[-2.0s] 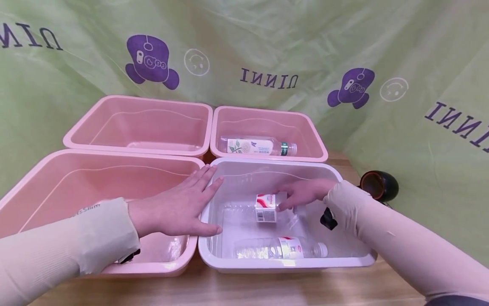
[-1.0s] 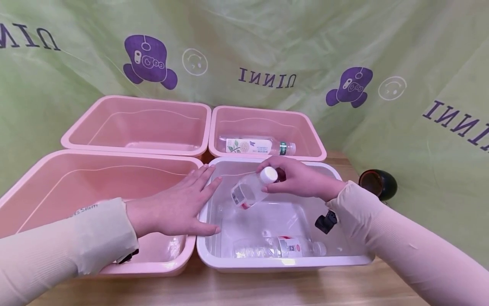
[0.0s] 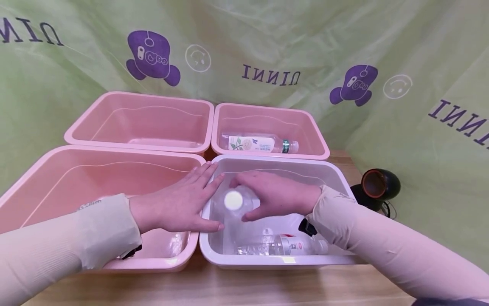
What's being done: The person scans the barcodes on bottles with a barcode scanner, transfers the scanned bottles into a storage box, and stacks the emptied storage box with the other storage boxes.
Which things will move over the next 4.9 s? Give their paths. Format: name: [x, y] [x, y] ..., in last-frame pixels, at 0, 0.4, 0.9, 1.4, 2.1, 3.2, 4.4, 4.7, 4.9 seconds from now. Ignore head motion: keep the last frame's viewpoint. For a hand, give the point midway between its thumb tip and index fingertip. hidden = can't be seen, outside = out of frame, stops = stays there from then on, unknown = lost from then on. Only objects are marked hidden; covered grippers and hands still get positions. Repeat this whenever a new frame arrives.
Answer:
clear plastic bottle with red and white label: [235, 207] [254, 175] [283, 147] [308, 127] [353, 116] [377, 141] [367, 158] [376, 116] [352, 96]
right hand: [236, 204] [264, 164] [302, 128] [334, 111] [380, 104] [400, 132] [383, 147] [398, 106] [382, 85]

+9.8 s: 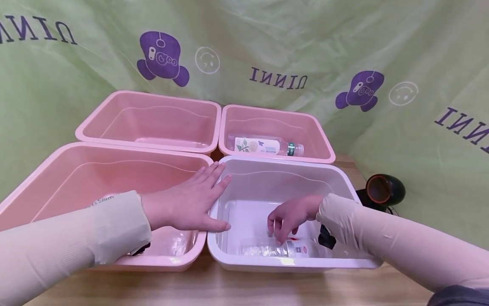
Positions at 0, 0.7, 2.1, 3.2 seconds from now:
clear plastic bottle with red and white label: [284, 249] [280, 235] [269, 175] [261, 190]
right hand: [277, 243] [276, 237] [292, 156] [280, 168]

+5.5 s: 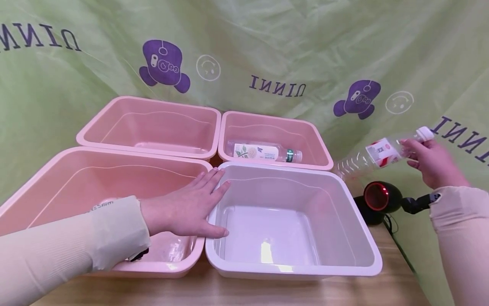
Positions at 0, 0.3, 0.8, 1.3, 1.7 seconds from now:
clear plastic bottle with red and white label: [381, 155] [372, 170] [368, 188] [374, 150] [352, 105]
right hand: [404, 141] [392, 159] [383, 175] [396, 139] [387, 94]

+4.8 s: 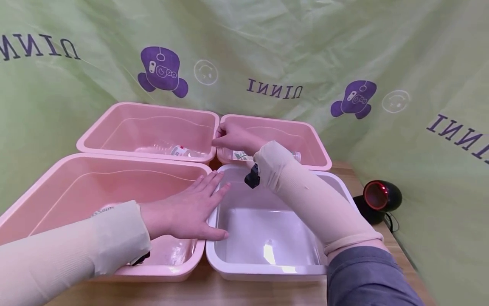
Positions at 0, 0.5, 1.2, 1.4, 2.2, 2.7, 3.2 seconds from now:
white plastic storage box: [288, 221] [288, 221] [288, 221] [288, 221] [292, 224] [298, 224] [316, 204]
right hand: [216, 144] [256, 156] [327, 184] [342, 192] [355, 204] [367, 211] [419, 197]

